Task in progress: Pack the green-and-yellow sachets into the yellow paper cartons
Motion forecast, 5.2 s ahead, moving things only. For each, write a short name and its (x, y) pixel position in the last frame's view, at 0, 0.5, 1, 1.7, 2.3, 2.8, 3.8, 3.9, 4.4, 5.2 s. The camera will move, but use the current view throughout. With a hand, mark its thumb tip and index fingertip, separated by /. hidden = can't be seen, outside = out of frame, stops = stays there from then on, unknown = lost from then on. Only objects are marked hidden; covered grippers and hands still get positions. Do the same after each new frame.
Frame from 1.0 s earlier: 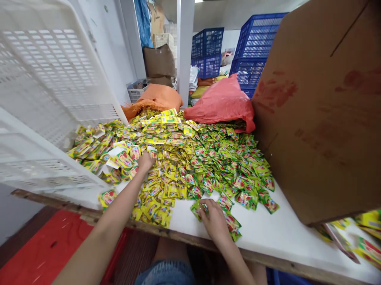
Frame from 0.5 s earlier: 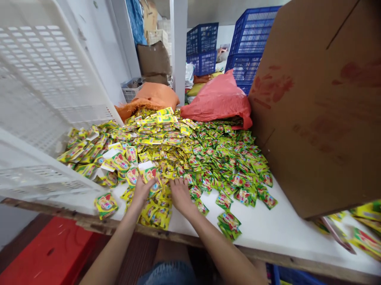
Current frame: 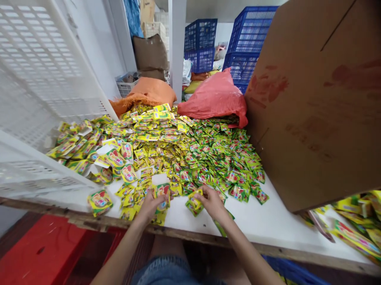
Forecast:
yellow paper carton: (161, 192) (184, 206) (185, 211) (187, 211) (190, 213) (191, 216) (190, 217) (189, 218) hidden hidden
yellow paper carton: (127, 151) (127, 151) (127, 151) (127, 151) (127, 151) (127, 151) (127, 151) (127, 151) (127, 151) (140, 165)
small bunch of green and yellow sachets: (195, 203) (196, 201) (192, 197) (190, 194) hidden hidden hidden hidden hidden hidden
left hand: (168, 194)/(168, 189) (188, 216)/(190, 207) (194, 215)/(194, 211) (196, 212)/(196, 206) (198, 213)/(195, 199) (192, 208)/(195, 206) (192, 211)/(195, 206) (192, 211)/(194, 204) (127, 176)/(127, 166) (148, 169)/(143, 165)
right hand: (196, 194)/(197, 196) (197, 205)/(196, 201) (195, 199)/(193, 194) (192, 196)/(193, 196) (200, 208)/(200, 203) (200, 206)/(196, 204) (198, 210)/(194, 208) (200, 210)/(196, 209) unknown

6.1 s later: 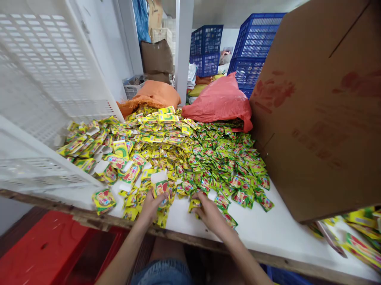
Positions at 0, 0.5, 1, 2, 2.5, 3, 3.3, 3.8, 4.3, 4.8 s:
yellow paper carton: (160, 188) (171, 200) (191, 208) (193, 214) (191, 217) (189, 217) (190, 217) (189, 215) hidden hidden
yellow paper carton: hidden (152, 173) (152, 173) (152, 173) (152, 173) (152, 173) (152, 173) (152, 173) (159, 169) (164, 195)
small bunch of green and yellow sachets: (195, 203) (192, 187) (198, 190) hidden hidden hidden hidden hidden hidden hidden
left hand: (168, 192)/(167, 188) (180, 202)/(179, 201) (200, 214)/(197, 213) (197, 213)/(189, 197) (191, 208)/(191, 205) (190, 206)/(194, 205) (192, 202)/(193, 202) (189, 209)/(192, 204) (161, 175)/(161, 162) (165, 191)/(165, 188)
right hand: (196, 206)/(192, 197) (192, 189)/(189, 184) (198, 189)/(198, 184) (201, 210)/(203, 201) (199, 206)/(195, 205) (196, 207)/(193, 205) (195, 203)/(193, 204) (199, 210)/(194, 206) (250, 242)/(246, 235) (190, 199)/(190, 185)

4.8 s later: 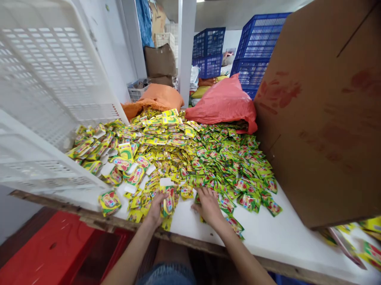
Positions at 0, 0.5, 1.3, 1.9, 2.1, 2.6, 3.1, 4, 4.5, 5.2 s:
yellow paper carton: (168, 199) (178, 198) (188, 209) (193, 217) (193, 218) (194, 221) (197, 222) (196, 220) (196, 222) hidden
left hand: (170, 195)/(170, 191) (188, 191)/(187, 192) (194, 209)/(196, 205) (205, 220)/(203, 211) (204, 221)/(202, 213) (208, 219)/(207, 218) (208, 220)/(209, 207) (195, 214)/(197, 205) (196, 212)/(198, 210) (154, 180)/(149, 171)
right hand: (195, 203)/(194, 188) (205, 189)/(204, 193) (203, 202)/(204, 201) (204, 199)/(200, 196) (205, 203)/(199, 201) (201, 207)/(197, 201) (199, 208)/(199, 212) (205, 209)/(202, 205) (201, 213)/(200, 209) unknown

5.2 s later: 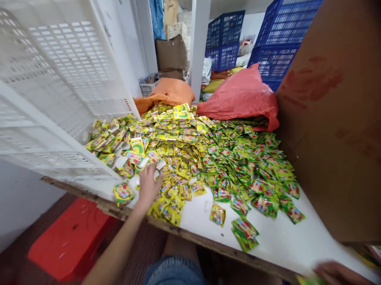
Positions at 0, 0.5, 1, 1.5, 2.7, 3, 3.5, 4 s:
yellow paper carton: (149, 171) (202, 206) (204, 215) (196, 219) (205, 219) stops
yellow sachet: (218, 215) (218, 215) (218, 215) (218, 215) (209, 205) (210, 208) (207, 208) hidden
green sachet: (245, 229) (245, 229) (245, 229) (250, 223) (213, 204) (213, 206) (211, 208) hidden
left hand: (164, 176)/(159, 166) (192, 215)/(201, 197) (198, 204)/(197, 190) (201, 205)/(200, 203) (217, 226)/(218, 214) (218, 226)/(217, 220) (217, 222)/(219, 211) (207, 215)/(203, 202)

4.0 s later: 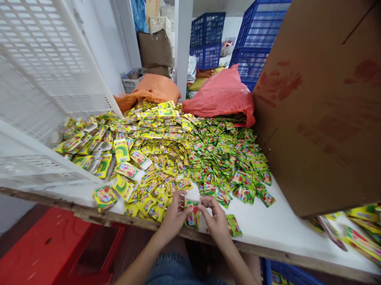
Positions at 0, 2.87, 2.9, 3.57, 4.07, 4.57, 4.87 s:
yellow paper carton: (123, 188) (123, 188) (123, 188) (133, 193) (165, 202) (172, 200) (193, 207)
yellow sachet: (185, 184) (185, 184) (185, 184) (185, 184) (184, 184) (216, 205) (222, 223)

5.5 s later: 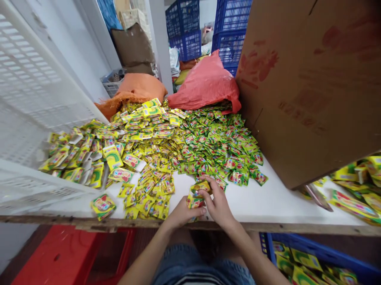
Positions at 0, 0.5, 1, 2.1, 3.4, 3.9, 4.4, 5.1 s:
yellow paper carton: (122, 175) (122, 175) (122, 175) (122, 175) (123, 164) (139, 185) (146, 192) (182, 197)
small bunch of green and yellow sachets: hidden hidden hidden hidden (217, 185) (201, 180) (167, 192) (185, 188)
left hand: (207, 211)/(206, 204) (204, 209)/(204, 202) (200, 204)/(186, 186) (195, 196)/(195, 196) (128, 170)/(118, 159) (144, 185)/(144, 179) (153, 191)/(153, 187) (190, 204)/(188, 204)
right hand: (205, 189)/(203, 179) (201, 195)/(192, 188) (204, 200)/(204, 193) (200, 196)/(197, 195) (216, 183)/(214, 184) (202, 176)/(204, 175) (171, 193)/(166, 185) (191, 188)/(183, 185)

